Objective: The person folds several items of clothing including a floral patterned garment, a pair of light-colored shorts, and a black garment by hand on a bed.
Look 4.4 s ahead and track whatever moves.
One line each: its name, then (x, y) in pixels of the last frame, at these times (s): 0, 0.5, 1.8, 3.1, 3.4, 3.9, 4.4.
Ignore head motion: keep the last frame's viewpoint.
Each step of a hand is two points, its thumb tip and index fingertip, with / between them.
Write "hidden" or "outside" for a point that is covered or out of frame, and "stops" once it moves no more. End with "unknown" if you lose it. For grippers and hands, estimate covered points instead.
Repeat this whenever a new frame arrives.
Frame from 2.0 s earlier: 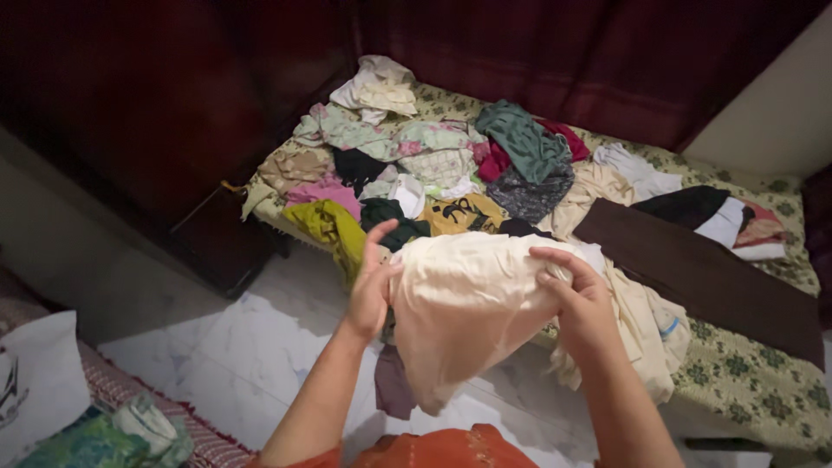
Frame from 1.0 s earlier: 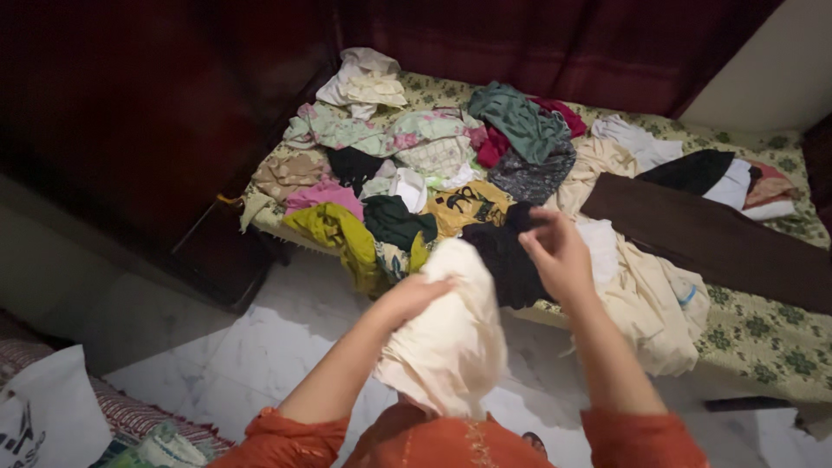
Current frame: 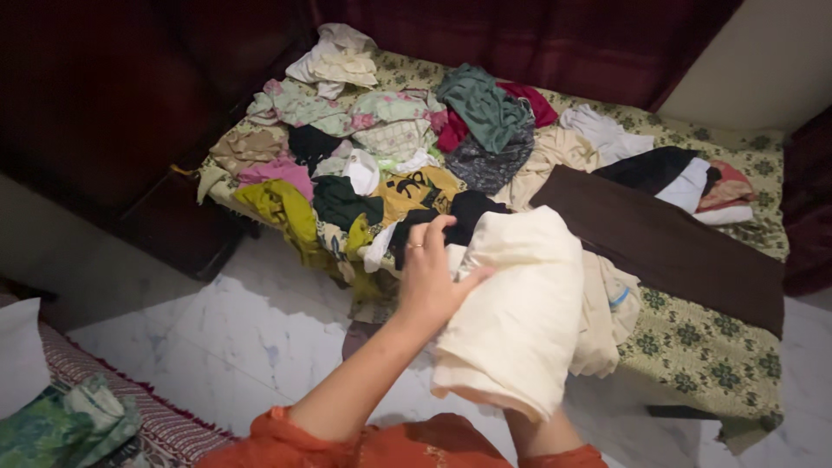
cream garment: (515, 312) (458, 287) (356, 300) outside outside outside outside
left hand: (486, 266)/(447, 217) (459, 277)/(469, 283) (304, 290)/(342, 276) outside outside outside outside
right hand: (517, 286)/(501, 270) (489, 243)/(500, 211) (408, 246)/(347, 253) outside outside (34, 438)/(20, 421) outside

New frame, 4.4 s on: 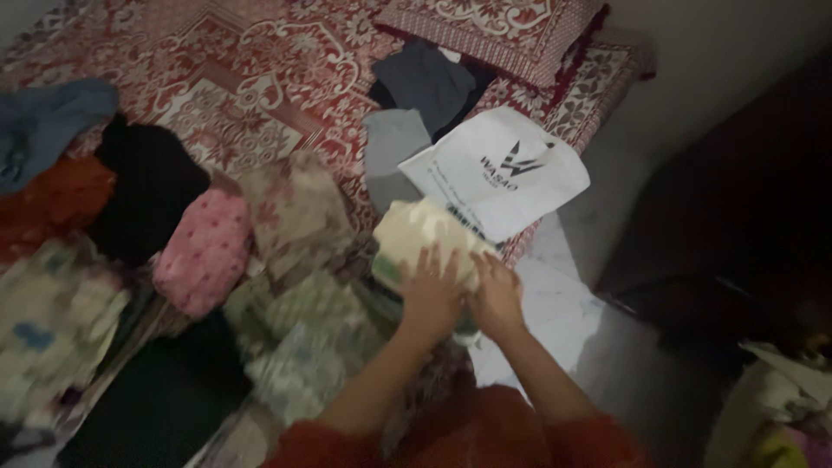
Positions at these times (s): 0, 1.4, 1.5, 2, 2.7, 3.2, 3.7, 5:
cream garment: (435, 250) (435, 286) stops
left hand: (466, 297)/(456, 251) outside outside outside outside outside outside outside
right hand: (465, 297)/(475, 255) outside outside outside outside outside outside outside

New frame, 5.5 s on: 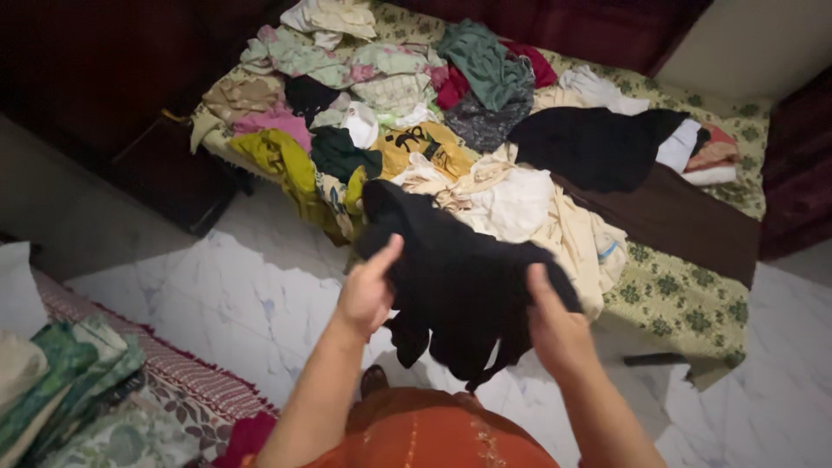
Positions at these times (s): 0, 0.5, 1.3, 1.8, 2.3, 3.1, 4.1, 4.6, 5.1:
black garment: (462, 286) (490, 284) (432, 255) (401, 205) (423, 261) (457, 259) (424, 239) (419, 213) (401, 199)
left hand: (394, 239)/(417, 232) (415, 239)/(431, 225) (383, 179)/(410, 179) (319, 175)/(339, 146) (427, 180)/(413, 192) (475, 193)/(491, 199) (366, 177)/(374, 168) (410, 152)/(425, 163) (414, 144)/(420, 147)
right hand: (537, 275)/(520, 274) (575, 272)/(566, 256) (461, 269)/(461, 250) (541, 174)/(527, 185) (469, 228)/(465, 223) (501, 276)/(504, 252) (512, 214)/(512, 187) (455, 164)/(460, 152) (405, 194)/(441, 135)

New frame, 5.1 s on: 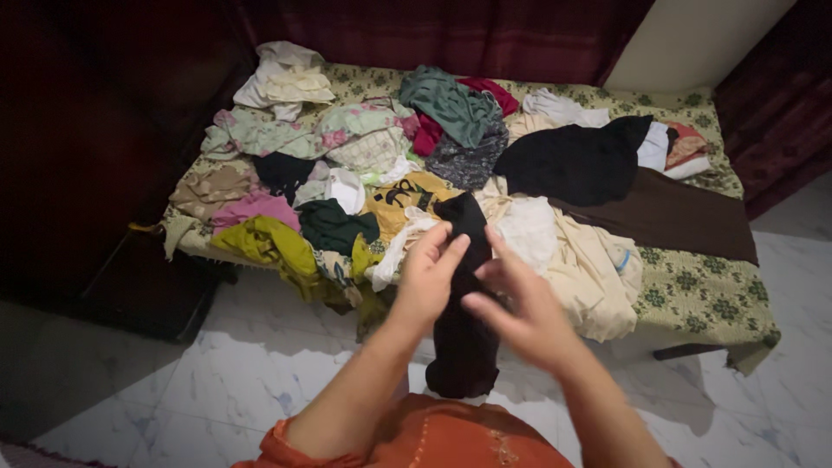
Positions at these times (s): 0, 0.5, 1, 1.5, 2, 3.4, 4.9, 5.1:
black garment: (464, 299) (509, 342) (584, 329) (577, 339) (492, 305) (520, 327) (510, 311) (503, 281)
left hand: (471, 241)/(475, 241) (499, 289)/(500, 267) (530, 334)/(531, 296) (455, 345)/(467, 316) (413, 247)/(391, 235) (444, 301)/(443, 288) (414, 226)/(448, 224) (461, 279)/(466, 257)
right hand: (480, 301)/(500, 228) (535, 281)/(524, 265) (635, 284)/(628, 265) (680, 259)/(673, 249) (530, 305)/(510, 293) (599, 257)/(622, 211) (537, 275)/(518, 249) (536, 229)/(528, 204)

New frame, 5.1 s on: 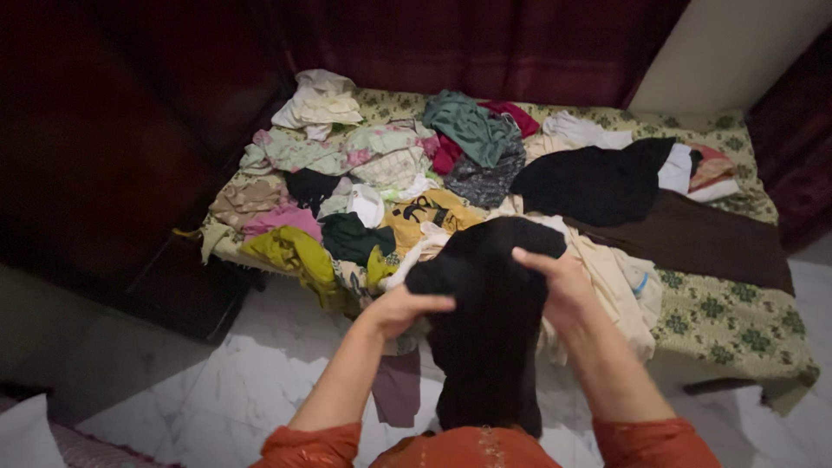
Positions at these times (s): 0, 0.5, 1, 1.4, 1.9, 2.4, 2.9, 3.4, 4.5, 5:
black garment: (487, 306) (453, 307) (475, 302) (574, 316) (554, 392) (517, 348) (497, 327) (467, 328) (562, 317) (588, 363)
left hand: (449, 302)/(456, 281) (403, 258)/(379, 231) (412, 278)/(416, 261) (478, 243)/(484, 232) (469, 325)/(500, 310) (415, 294)/(449, 305) (424, 312)/(432, 294) (382, 259)/(400, 248) (513, 356)/(525, 316) (574, 387)/(589, 352)
right hand: (517, 257)/(512, 233) (523, 281)/(548, 239) (550, 288)/(545, 268) (708, 235)/(671, 219) (601, 326)/(588, 311) (570, 293)/(568, 245) (541, 293)/(538, 270) (557, 317)/(537, 288) (592, 231)/(597, 197) (585, 296)/(550, 281)

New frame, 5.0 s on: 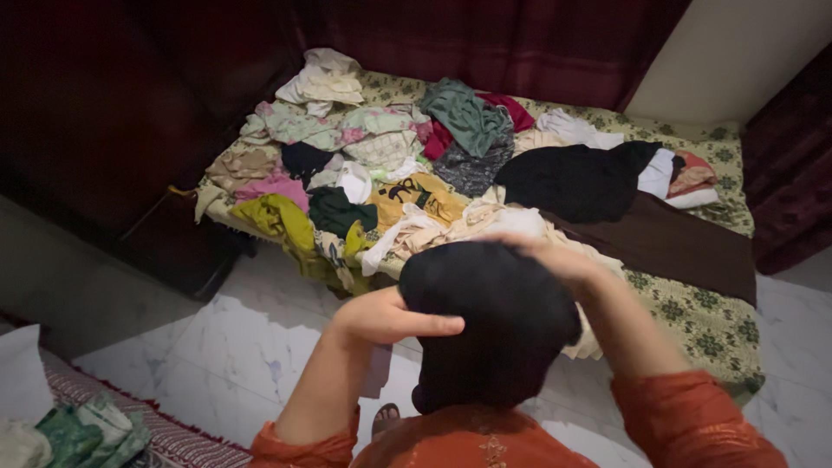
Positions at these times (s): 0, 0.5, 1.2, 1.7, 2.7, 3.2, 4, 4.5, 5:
black garment: (487, 319) (424, 284) (382, 282) (372, 290) (481, 322) (576, 395) (460, 406) (256, 387) outside
left hand: (452, 328)/(477, 302) (378, 232)/(395, 221) (367, 299)/(357, 243) (349, 273)/(367, 262) (419, 269)/(436, 268) (542, 322)/(559, 316) (396, 282)/(411, 303) (54, 448)/(135, 427) outside
right hand: (505, 263)/(479, 248) (473, 338)/(439, 292) (386, 264)/(379, 256) (385, 252)/(397, 233) (531, 341)/(503, 322) (629, 447)/(609, 413) (536, 425)/(508, 385) (276, 352)/(267, 356) outside/(61, 461)

